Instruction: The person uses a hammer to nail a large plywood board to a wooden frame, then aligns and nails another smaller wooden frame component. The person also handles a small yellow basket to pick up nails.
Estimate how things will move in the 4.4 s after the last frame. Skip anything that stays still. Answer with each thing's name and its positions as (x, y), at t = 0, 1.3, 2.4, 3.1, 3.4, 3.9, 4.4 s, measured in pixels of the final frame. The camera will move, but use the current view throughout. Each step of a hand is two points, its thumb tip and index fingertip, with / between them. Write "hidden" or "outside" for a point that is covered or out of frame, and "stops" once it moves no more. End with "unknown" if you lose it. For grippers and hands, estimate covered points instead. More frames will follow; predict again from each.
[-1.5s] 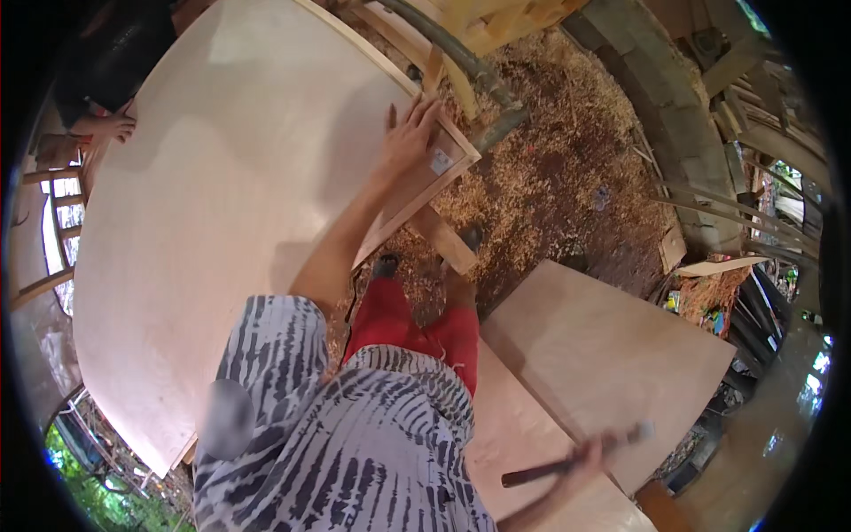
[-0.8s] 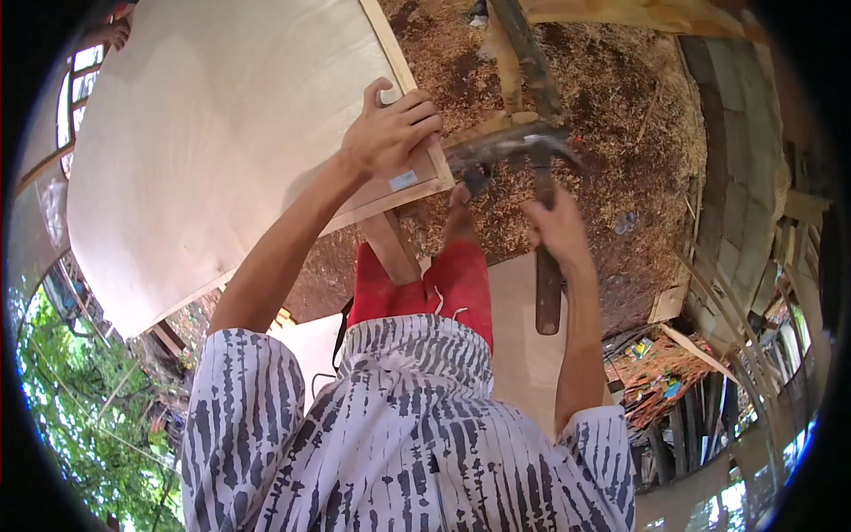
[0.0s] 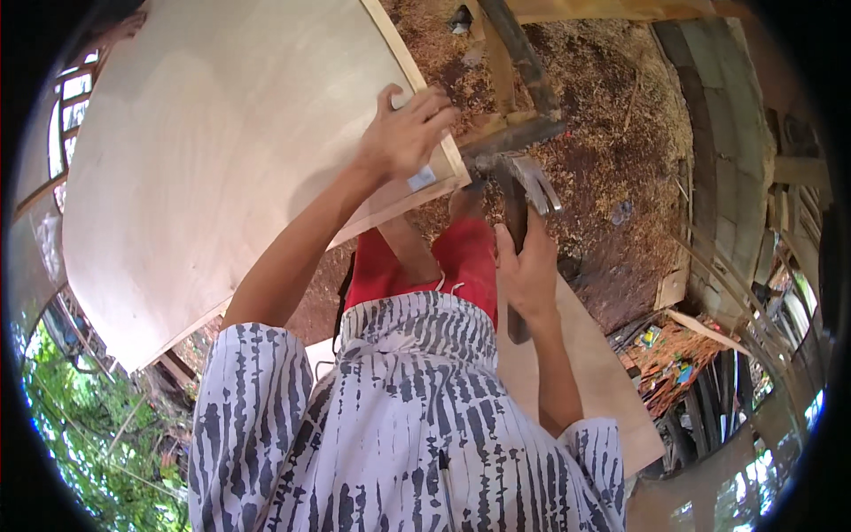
claw hammer with dark handle: (520, 229) (459, 224) (414, 260) (467, 271) (448, 259) (465, 271) (458, 292)
left hand: (442, 130)/(450, 116) (434, 132)/(442, 111) (447, 161)/(447, 122) (477, 126)/(455, 116) (487, 131)/(460, 125) (474, 123)/(489, 115) (411, 175)/(449, 154)
right hand: (496, 227)/(509, 212) (451, 220)/(471, 207) (439, 223)/(433, 233) (499, 246)/(493, 253) (472, 223)/(467, 227) (481, 231)/(479, 239) (475, 263)/(473, 272)

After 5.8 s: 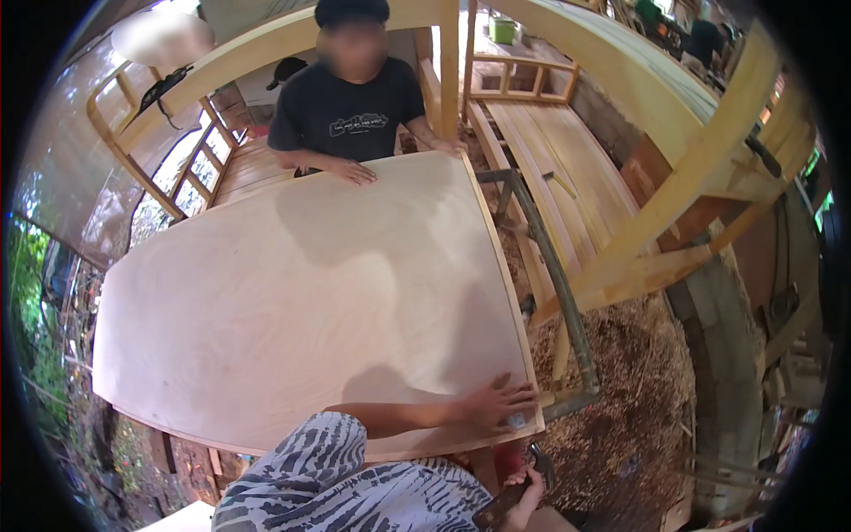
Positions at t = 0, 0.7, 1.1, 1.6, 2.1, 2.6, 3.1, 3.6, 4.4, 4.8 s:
claw hammer with dark handle: (519, 488) (530, 460) (502, 451) (489, 449) (507, 439) (530, 450) (530, 433) (563, 354) (484, 156) (492, 160)
left hand: (511, 428)/(536, 403) (528, 364)/(533, 352) (514, 353)/(524, 341) (514, 355)/(524, 341) (527, 354)/(530, 349) (529, 361)/(538, 349) (473, 203)/(454, 182) (467, 153)/(458, 145) (442, 158)/(435, 147) unknown
right hand: (531, 468)/(528, 475) (529, 445)/(538, 442) (500, 433)/(518, 426) (488, 428)/(502, 422) (507, 422)/(514, 418) (532, 433)/(533, 432) (529, 419)/(533, 420) (551, 360)/(565, 357) (472, 138)/(473, 143) (479, 147)/(481, 150)

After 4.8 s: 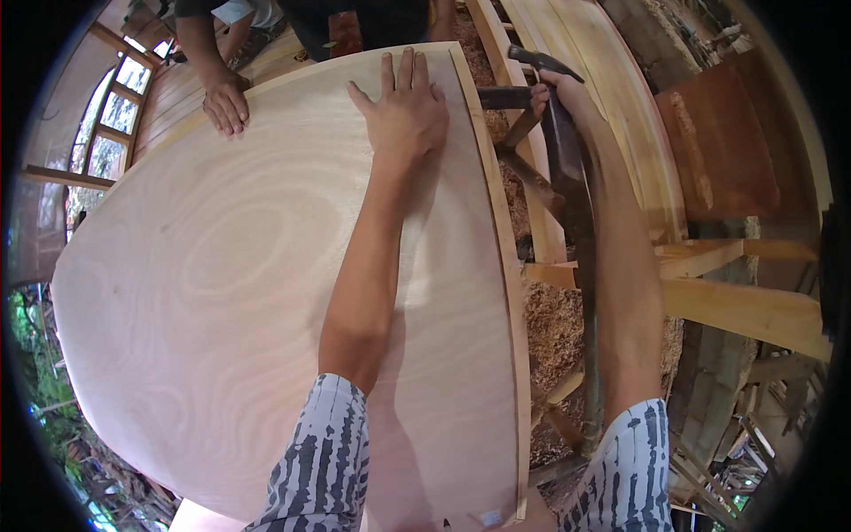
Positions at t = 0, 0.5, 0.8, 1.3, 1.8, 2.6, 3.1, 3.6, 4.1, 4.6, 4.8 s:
claw hammer with dark handle: (556, 117) (569, 185) (596, 262) (567, 205) (599, 349) (558, 189) outside outside outside (578, 529) outside
right hand: (529, 74)/(532, 85) (551, 142)/(550, 157) (588, 219)/(586, 229) (548, 147)/(546, 160) (596, 319)/(586, 316) (539, 126)/(536, 138) outside outside (572, 519)/(569, 514) (575, 514)/(572, 508) (573, 523)/(569, 517)

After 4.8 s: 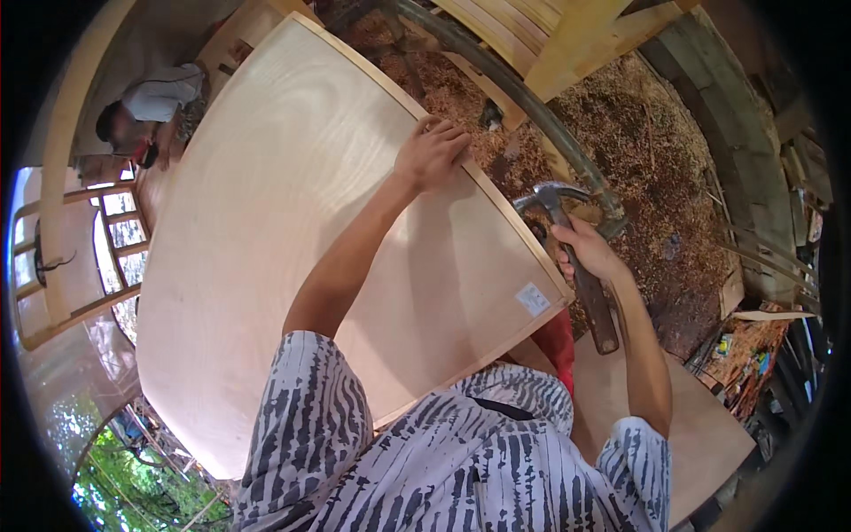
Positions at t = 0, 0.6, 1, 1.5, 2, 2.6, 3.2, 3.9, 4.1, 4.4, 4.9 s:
claw hammer with dark handle: (576, 259) (608, 352) (581, 337) (577, 340) (584, 355) (565, 391) (532, 370) (514, 362) (516, 371) (509, 371) (495, 368)
left hand: (463, 150)/(459, 143) (484, 164)/(484, 156) (545, 246)/(534, 236) (553, 251)/(541, 240) (541, 272)/(539, 243) (551, 284)/(557, 256) (538, 267)/(543, 260) (540, 260)/(542, 251) (549, 261)/(549, 252) (544, 254)/(544, 246) (542, 252)/(540, 244)
right hand: (551, 227)/(548, 227) (605, 324)/(604, 323) (573, 333)/(584, 324) (570, 338)/(583, 327) (584, 331)/(584, 329) (565, 376)/(578, 360) (521, 375)/(543, 359) (501, 372)/(517, 361) (494, 371)/(509, 352) (487, 380)/(505, 350) (479, 379)/(499, 350)

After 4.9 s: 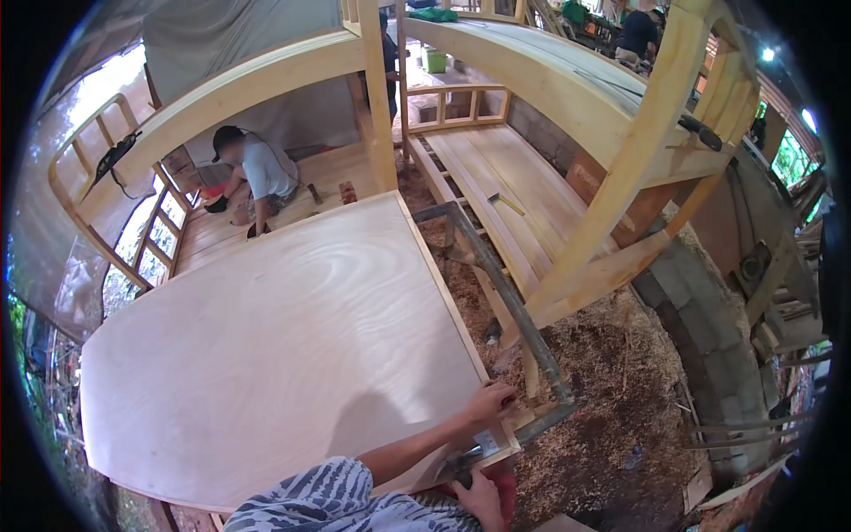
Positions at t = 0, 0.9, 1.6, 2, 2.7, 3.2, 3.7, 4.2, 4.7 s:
claw hammer with dark handle: (465, 483) (474, 479) (490, 493) (484, 494) (483, 504) (543, 497) (561, 462) (535, 480) (477, 486)
left hand: (515, 402)/(515, 398) (533, 405)/(531, 403) (541, 419)/(552, 410) (469, 366)/(460, 331) (467, 349)/(448, 316) (493, 387)/(501, 380) (493, 376)/(493, 372) (489, 380)/(495, 375) (472, 400)/(478, 377)
right hand: (452, 484)/(471, 474) (482, 499)/(492, 490) (499, 503)/(508, 496) (483, 495)/(498, 488) (473, 502)/(487, 493) (528, 493)/(538, 483) (545, 448)/(547, 446) (532, 466)/(543, 461) (478, 487)/(484, 477)

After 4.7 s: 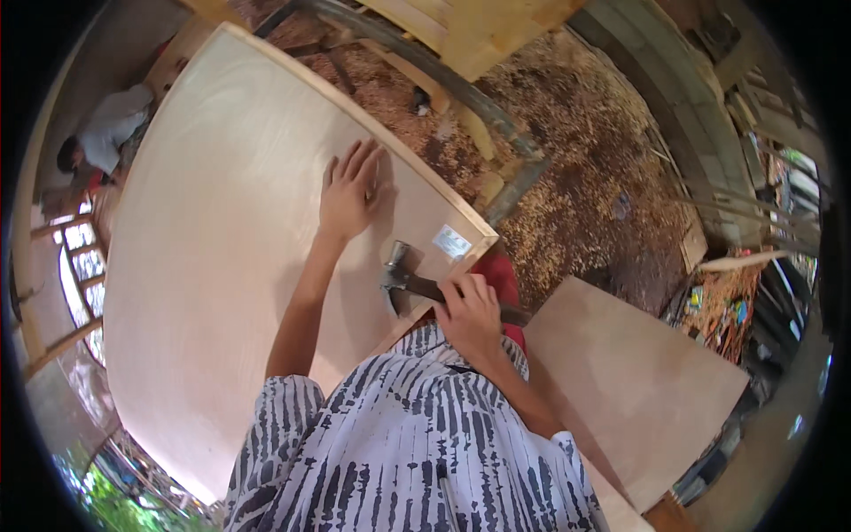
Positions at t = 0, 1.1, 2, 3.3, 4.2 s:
left hand: (386, 184)/(381, 149) (266, 397)/(241, 395) (289, 451)/(291, 456) (191, 384)/(173, 383) (156, 346)/(139, 348)
right hand: (439, 304)/(442, 288) outside (414, 348)/(408, 327) (232, 360)/(221, 335) (144, 173)/(142, 147)

